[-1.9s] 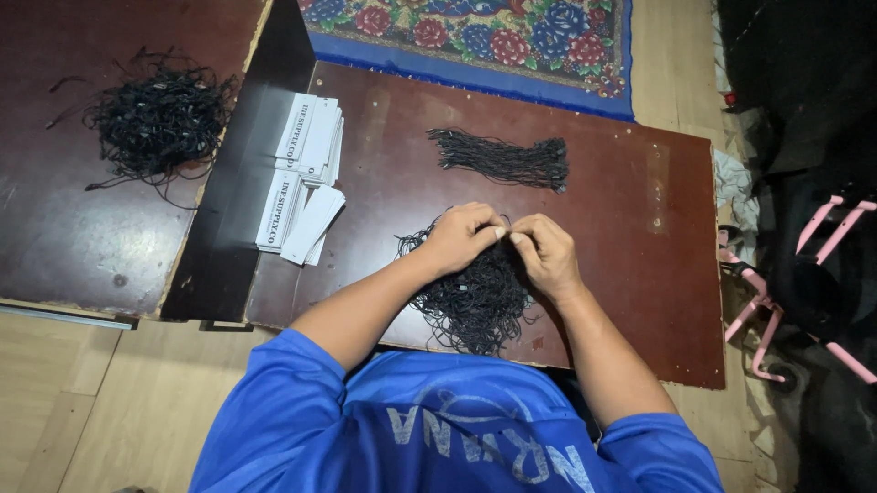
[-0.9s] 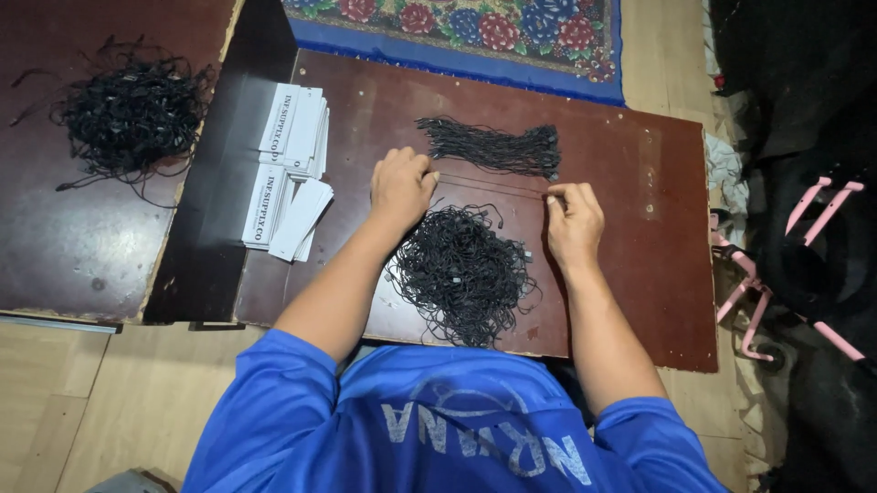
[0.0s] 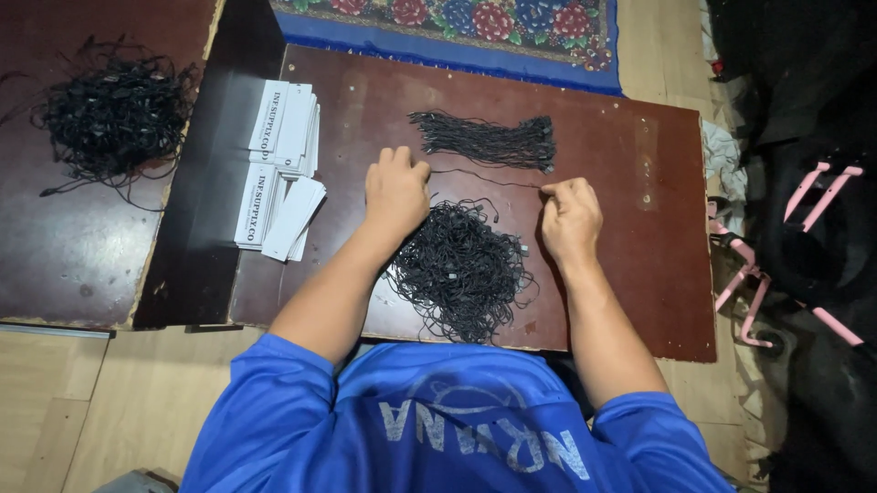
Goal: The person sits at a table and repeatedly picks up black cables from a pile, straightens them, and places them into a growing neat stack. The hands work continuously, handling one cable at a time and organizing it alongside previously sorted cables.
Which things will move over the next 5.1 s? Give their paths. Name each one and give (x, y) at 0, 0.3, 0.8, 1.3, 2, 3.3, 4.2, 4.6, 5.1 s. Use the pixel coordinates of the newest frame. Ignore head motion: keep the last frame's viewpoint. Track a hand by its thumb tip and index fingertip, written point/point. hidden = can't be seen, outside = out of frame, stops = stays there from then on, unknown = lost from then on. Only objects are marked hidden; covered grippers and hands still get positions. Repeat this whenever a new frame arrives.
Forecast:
thin black cable: hidden hidden hidden hidden hidden (485, 217) (488, 217) (491, 217) (503, 210)
left hand: (422, 185)/(420, 183) (426, 185)/(429, 173) (432, 186)/(428, 159) (448, 184)/(453, 158) (460, 192)/(464, 173) (474, 226)/(465, 218) (475, 226)/(466, 216) (492, 226)/(496, 187) (488, 220)/(487, 220)
right hand: (556, 198)/(545, 193) (553, 199)/(543, 193) (553, 199)/(548, 184) (544, 196)/(537, 183) (523, 203)/(520, 184) (490, 216)/(497, 218) (499, 214)/(500, 213) (498, 220)/(493, 222) (527, 199)/(526, 197)

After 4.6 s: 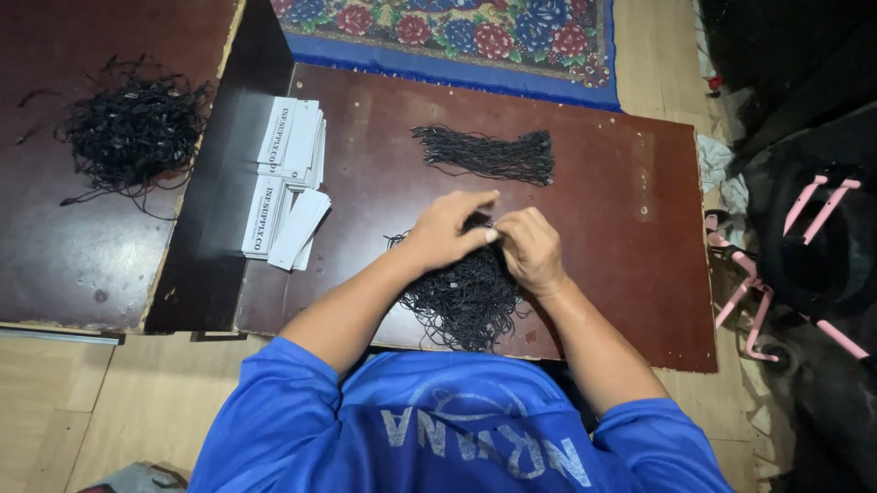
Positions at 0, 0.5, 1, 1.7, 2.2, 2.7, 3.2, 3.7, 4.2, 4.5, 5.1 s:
thin black cable: (492, 226) (503, 219) (499, 198) (487, 191) (484, 194) (486, 194) (486, 192) (493, 180) hidden hidden hidden
left hand: (493, 235)/(497, 197) (489, 229)/(488, 229) (457, 192)/(459, 192) (430, 182)/(422, 180) (428, 187)/(419, 187) (433, 196)/(429, 198) (432, 196)/(433, 185) (448, 191)/(451, 174) (476, 215)/(469, 186) (478, 216)/(470, 184) (469, 206)/(468, 186)
right hand: (499, 228)/(494, 230) (528, 208)/(526, 207) (550, 204)/(550, 200) (545, 203)/(545, 200) (543, 208)/(540, 202) (548, 214)/(539, 210) (548, 211)/(541, 205) (544, 205)/(541, 192) (519, 211)/(522, 194) (515, 212)/(519, 192) (493, 238)/(492, 225)

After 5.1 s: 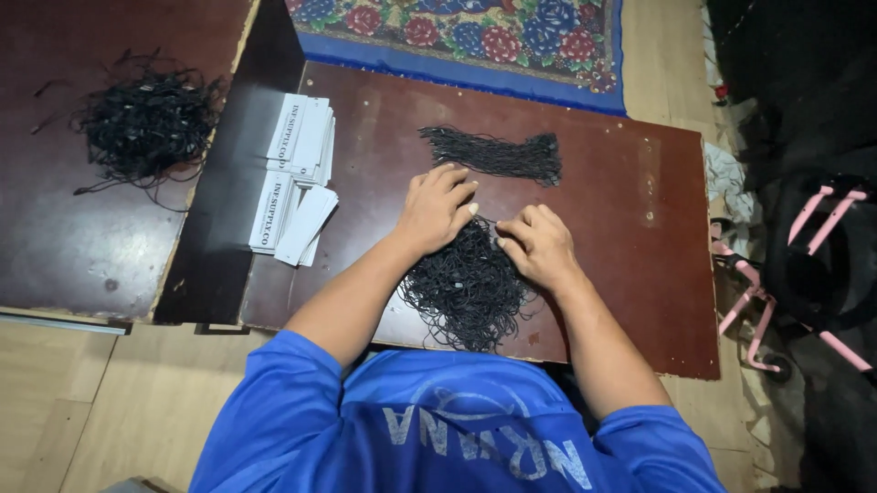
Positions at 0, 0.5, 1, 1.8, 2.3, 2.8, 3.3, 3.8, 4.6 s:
thin black cable: hidden (496, 236) (491, 225) (494, 224) (498, 226) (500, 227) (505, 222) (508, 229) (513, 227)
left hand: (476, 207)/(475, 188) (492, 231)/(486, 218) (490, 234)/(487, 215) (487, 238)/(485, 216) (494, 242)/(489, 218) (484, 230)/(475, 227) (509, 231)/(501, 218) (513, 250)/(505, 232) (512, 238)/(513, 224)
right hand: (499, 240)/(499, 227) (498, 247)/(509, 242) (503, 233)/(497, 227) (503, 228)/(499, 223) (509, 225)/(502, 217) (517, 221)/(509, 211) (507, 224)/(505, 222) (515, 222)/(515, 222) (517, 222)/(519, 222)

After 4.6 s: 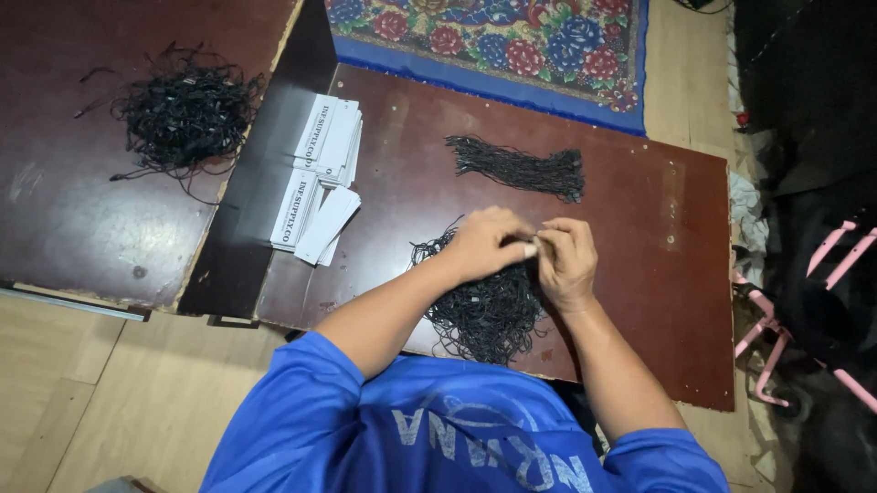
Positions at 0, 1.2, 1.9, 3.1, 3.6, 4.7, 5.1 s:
thin black cable: (534, 240) (519, 205) (509, 202) (507, 199) (510, 192) (514, 185) hidden
left hand: (532, 251)/(535, 237) (474, 186)/(472, 184) (444, 174)/(446, 169) (451, 191)/(449, 190) (448, 190)/(446, 189) (452, 189)/(455, 171) (456, 186)/(454, 158)
right hand: (539, 235)/(541, 235) (570, 221)/(571, 221) (577, 215)/(579, 209) (553, 222)/(561, 213) (556, 222)/(566, 212) (557, 223)/(568, 208) (531, 237)/(542, 232)

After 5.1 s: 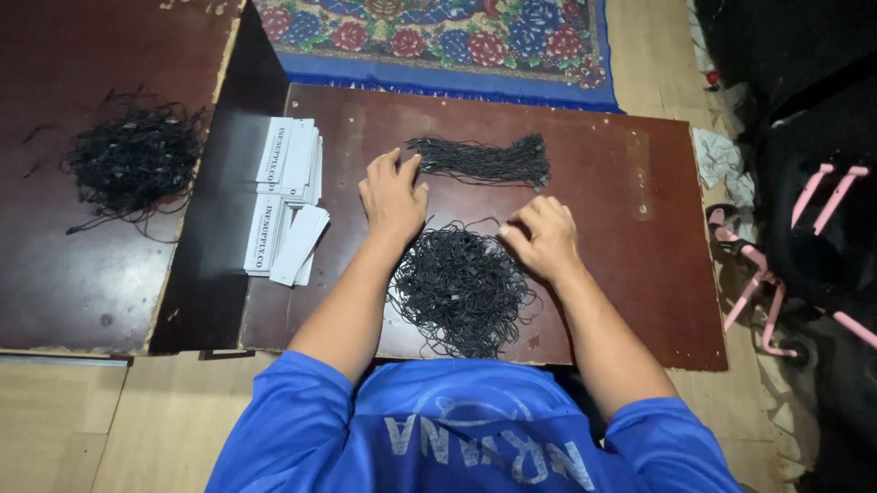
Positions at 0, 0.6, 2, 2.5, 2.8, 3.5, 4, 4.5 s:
thin black cable: hidden (495, 226) (505, 231) (497, 232) (502, 228) (497, 191) (483, 200) (482, 195)
left hand: (423, 189)/(417, 161) (475, 222)/(478, 199) (488, 238)/(485, 215) (494, 249)/(500, 203) (494, 239)/(493, 238) (446, 187)/(448, 187) (430, 192)/(420, 192) (427, 193)/(421, 192)
right hand: (503, 228)/(513, 222) (507, 233)/(517, 228) (523, 235)/(533, 228) (507, 230)/(507, 233) (522, 219)/(516, 215) (556, 203)/(554, 200) (537, 211)/(538, 205) (536, 211)/(537, 204)

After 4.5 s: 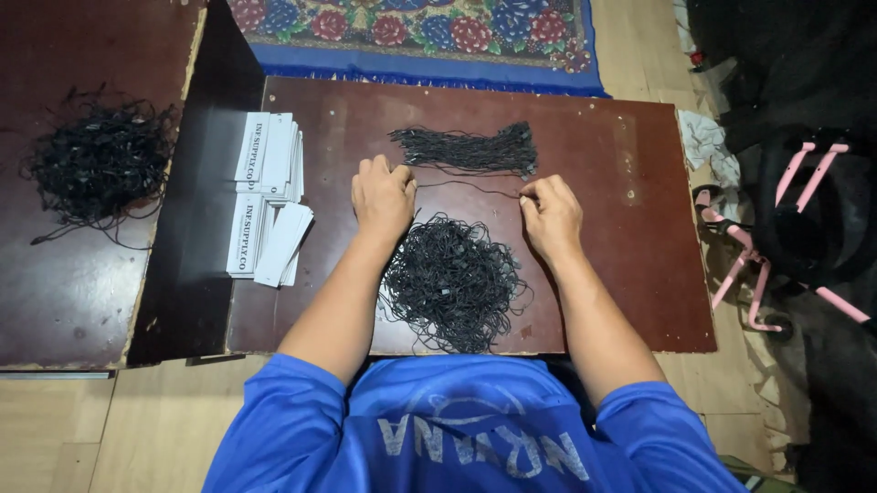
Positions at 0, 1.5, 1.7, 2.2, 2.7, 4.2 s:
left hand: (412, 185)/(406, 184) (422, 190)/(416, 157) (465, 218)/(464, 193) (471, 216)/(463, 188) (442, 192)/(451, 181) (467, 230)/(465, 214)
right hand: (523, 199)/(524, 193) (527, 199)/(526, 180) (505, 211)/(502, 188) (497, 213)/(498, 189) (501, 219)/(495, 213) (507, 218)/(500, 209)

